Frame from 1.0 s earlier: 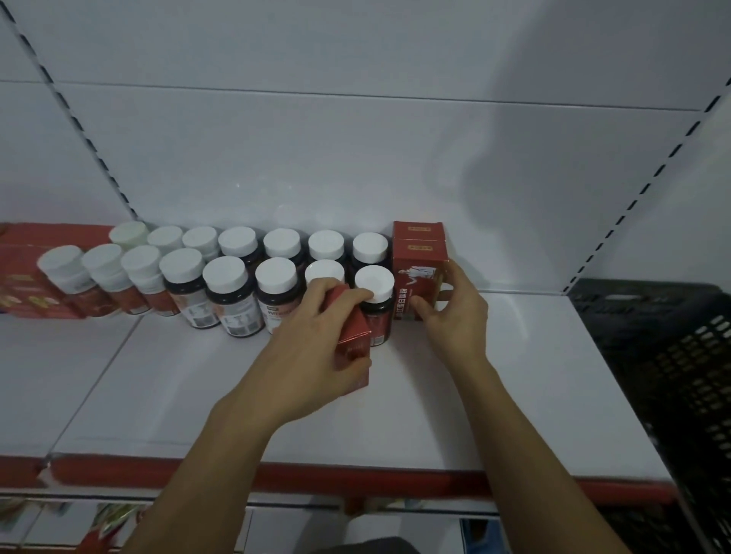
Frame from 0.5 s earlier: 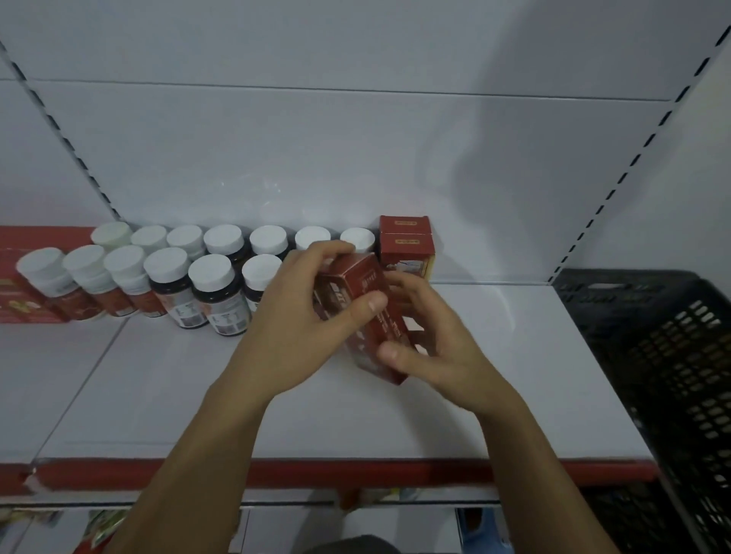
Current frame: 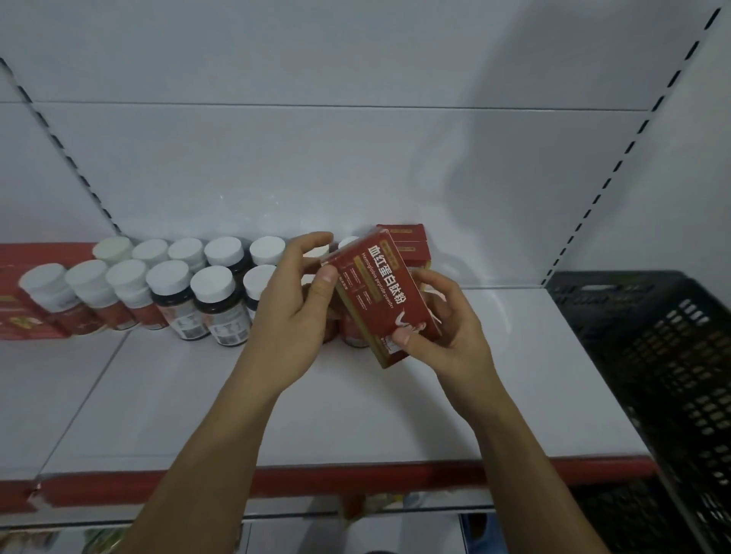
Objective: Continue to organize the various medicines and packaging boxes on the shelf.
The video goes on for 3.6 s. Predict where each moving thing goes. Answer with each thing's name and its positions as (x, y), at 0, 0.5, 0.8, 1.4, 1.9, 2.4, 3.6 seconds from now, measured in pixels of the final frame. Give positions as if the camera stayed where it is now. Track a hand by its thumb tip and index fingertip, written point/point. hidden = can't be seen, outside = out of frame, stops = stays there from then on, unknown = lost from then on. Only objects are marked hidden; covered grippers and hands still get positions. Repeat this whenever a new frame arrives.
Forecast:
red medicine box: (380, 298) (467, 258) (423, 309) (411, 300) stops
left hand: (327, 263)/(330, 239) (341, 285)/(340, 268) (382, 312)/(371, 280) (364, 306)/(360, 277) (403, 293)/(381, 265) (402, 290)/(379, 277) (412, 257)/(404, 233)
right hand: (395, 326)/(415, 276) (471, 274)/(507, 247) (425, 311)/(440, 262) (402, 322)/(426, 285) (405, 322)/(421, 281) (405, 323)/(417, 283) (398, 327)/(411, 294)

